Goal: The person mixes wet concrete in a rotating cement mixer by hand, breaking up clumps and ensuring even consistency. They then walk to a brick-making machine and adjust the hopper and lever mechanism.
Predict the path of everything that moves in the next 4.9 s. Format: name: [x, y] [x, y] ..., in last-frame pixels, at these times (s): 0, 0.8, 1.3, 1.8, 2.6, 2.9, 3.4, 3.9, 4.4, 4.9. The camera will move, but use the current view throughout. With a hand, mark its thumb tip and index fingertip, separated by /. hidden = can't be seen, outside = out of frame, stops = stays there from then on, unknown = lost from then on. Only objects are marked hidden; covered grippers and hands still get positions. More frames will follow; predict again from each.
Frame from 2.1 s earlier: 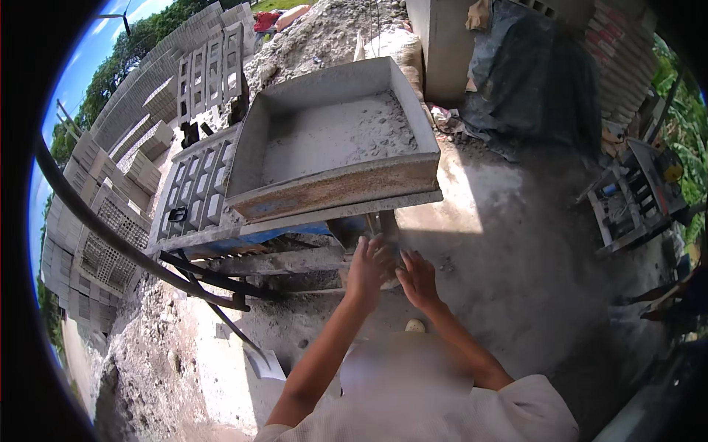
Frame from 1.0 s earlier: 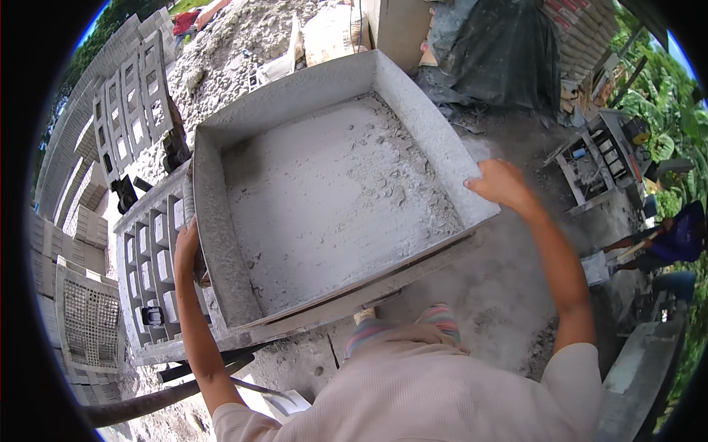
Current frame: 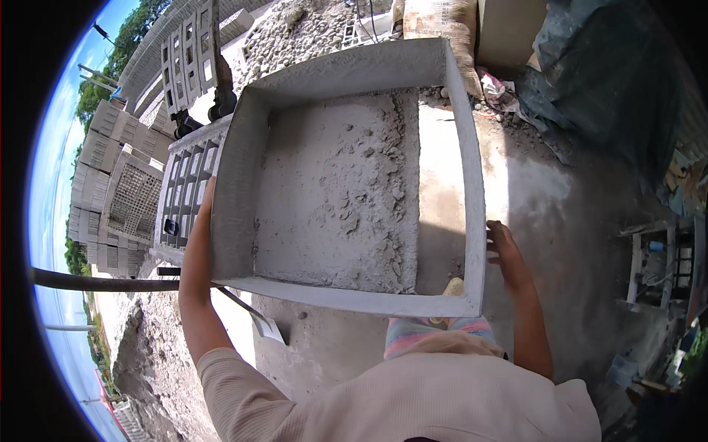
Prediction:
rectangular metal hopper box: [354, 182] [369, 184] [487, 187] [550, 199] [548, 191] [466, 175] [384, 198] [345, 191] [331, 197] [297, 208]
left hand: [225, 173]/[231, 184] [237, 166]/[218, 175] [317, 158]/[291, 171] [400, 171]/[378, 183] [467, 132]/[445, 132] [288, 140]/[275, 140] [245, 197]/[237, 199] [239, 176]/[231, 183] [234, 168]/[227, 171] [200, 181]/[191, 184]
right hand: [494, 229]/[484, 228] [486, 204]/[472, 226] [578, 213]/[570, 227] [622, 230]/[610, 233] [618, 252]/[606, 252] [581, 226]/[560, 230] [533, 226]/[506, 232] [497, 230]/[479, 225] [499, 240]/[475, 232] [394, 199]/[407, 181]

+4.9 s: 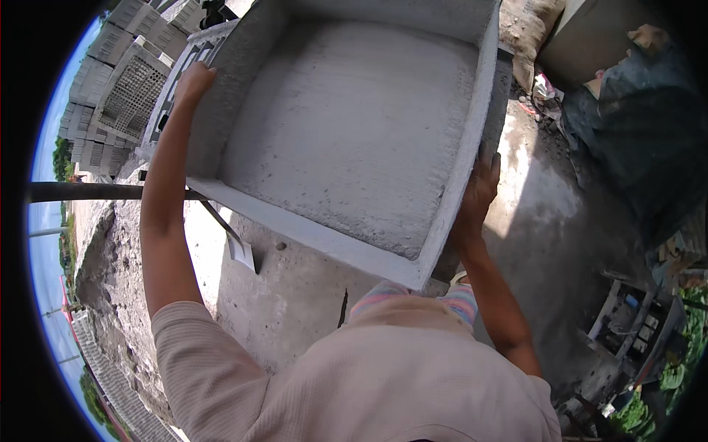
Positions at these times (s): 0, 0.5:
rectangular metal hopper box: [348, 130] [337, 112]
left hand: [219, 71]/[206, 73] [208, 128]/[193, 121]
right hand: [473, 162]/[481, 147] [463, 153]/[455, 146]

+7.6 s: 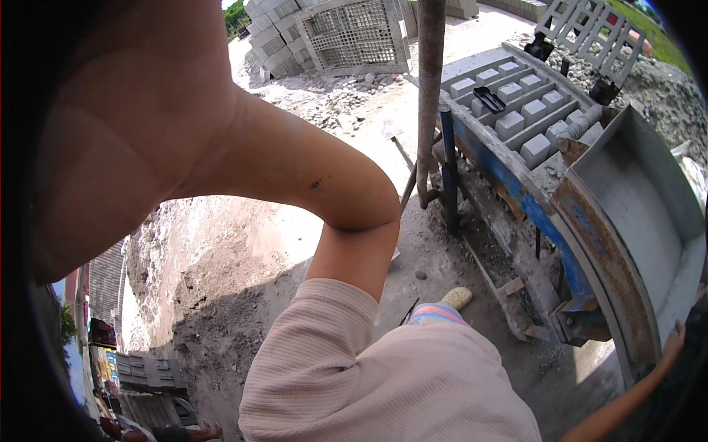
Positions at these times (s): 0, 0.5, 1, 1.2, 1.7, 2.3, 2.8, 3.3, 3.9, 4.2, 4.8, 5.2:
rectangular metal hopper box: [631, 221] [633, 220] [631, 226] [637, 225] [625, 239] [622, 247] [627, 240] [634, 248] [636, 249] [641, 254] stops
right hand: [674, 334]/[678, 322] [671, 335]/[675, 325] [672, 332]/[683, 320] [674, 335]/[684, 326] [674, 333]/[674, 342] [675, 339]/[673, 348] [675, 349]/[673, 359] [676, 351]/[673, 361] [676, 360]/[674, 369] [671, 367]/[669, 376] [675, 360]/[672, 370] [678, 361]/[675, 369]

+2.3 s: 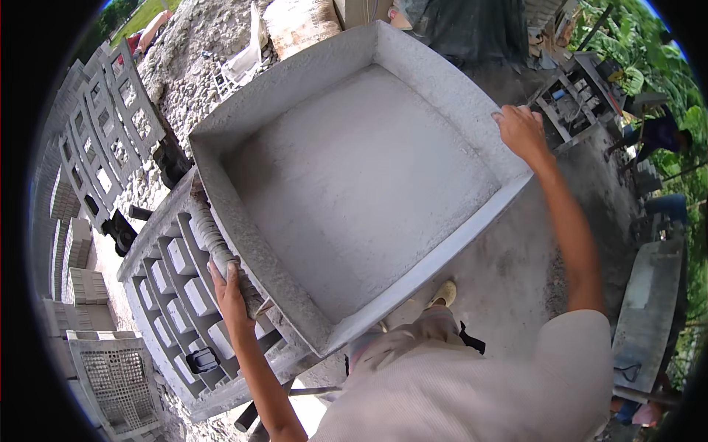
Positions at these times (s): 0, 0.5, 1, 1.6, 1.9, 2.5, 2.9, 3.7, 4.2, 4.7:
rectangular metal hopper box: [360, 182] [358, 185] [364, 162] [369, 167] [376, 156] [368, 147] [371, 137] [380, 161] stops
left hand: [229, 266]/[217, 256] [224, 261]/[215, 249] [158, 259]/[158, 248] [223, 204]/[208, 195] [229, 195]/[213, 186] [228, 196]/[218, 185] [258, 305]/[228, 280] [311, 303]/[301, 280] [320, 299]/[309, 292] [288, 277]/[276, 280]
right hand: [497, 118]/[504, 118] [503, 112]/[511, 112] [503, 106]/[510, 106] [511, 104]/[518, 103] [513, 108]/[519, 107] [507, 100]/[513, 100] [510, 97]/[515, 98] [536, 176]/[539, 168] [510, 269]/[513, 265] [489, 311]/[491, 306]

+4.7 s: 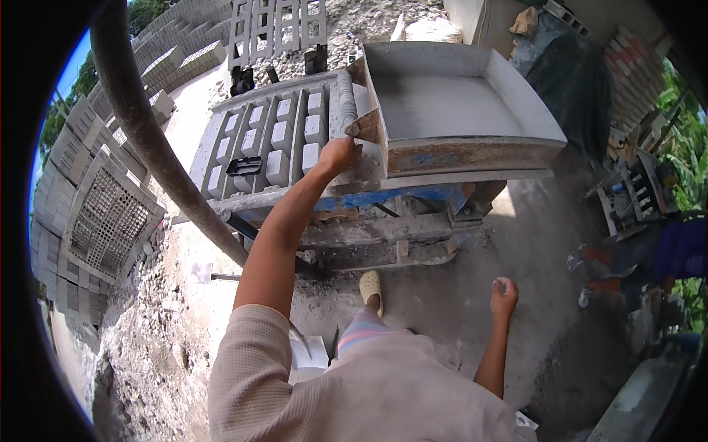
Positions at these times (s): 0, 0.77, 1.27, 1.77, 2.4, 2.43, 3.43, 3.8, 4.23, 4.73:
left hand: [361, 149]/[349, 152] [279, 349]/[281, 355] [149, 283]/[155, 278] [101, 110]/[102, 109] [278, 331]/[276, 328] [281, 331]/[281, 329] [263, 335]/[252, 315] [229, 335]/[244, 324] [164, 369]/[154, 349] [217, 345]/[226, 334]
right hand: [496, 283]/[499, 281] [410, 295]/[410, 293] [381, 273]/[382, 273] [414, 301]/[414, 301] [343, 254]/[341, 260] [332, 256]/[333, 263] [252, 312]/[249, 325] [188, 368]/[181, 359] [207, 322]/[212, 336] [180, 378]/[180, 374]

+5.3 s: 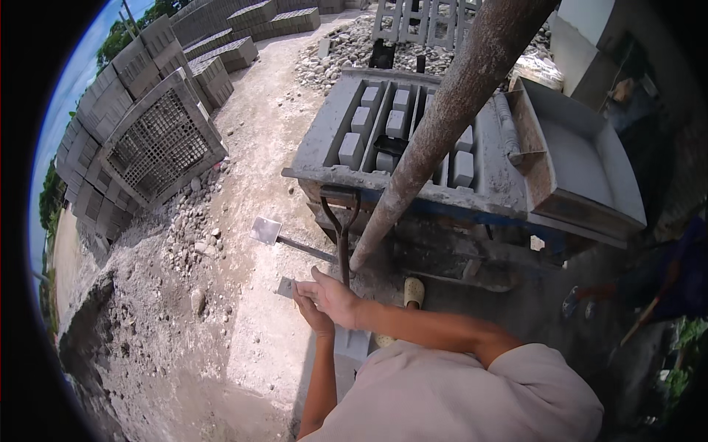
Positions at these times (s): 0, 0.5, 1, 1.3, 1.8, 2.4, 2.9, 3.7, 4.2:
left hand: [313, 299]/[311, 282] [319, 316]/[316, 302] [293, 317]/[315, 335] [303, 316]/[322, 316] [238, 350]/[237, 341] [332, 330]/[320, 317] [323, 325]/[314, 313] [322, 402]/[331, 405] [335, 406]/[343, 409]
right hand: [310, 276]/[291, 293] [314, 300]/[317, 298] [302, 288]/[324, 306] [293, 311]/[298, 326] [331, 303]/[334, 304] [311, 355]/[305, 346] [332, 301]/[318, 313] [436, 169]/[442, 143] [401, 152]/[404, 141]

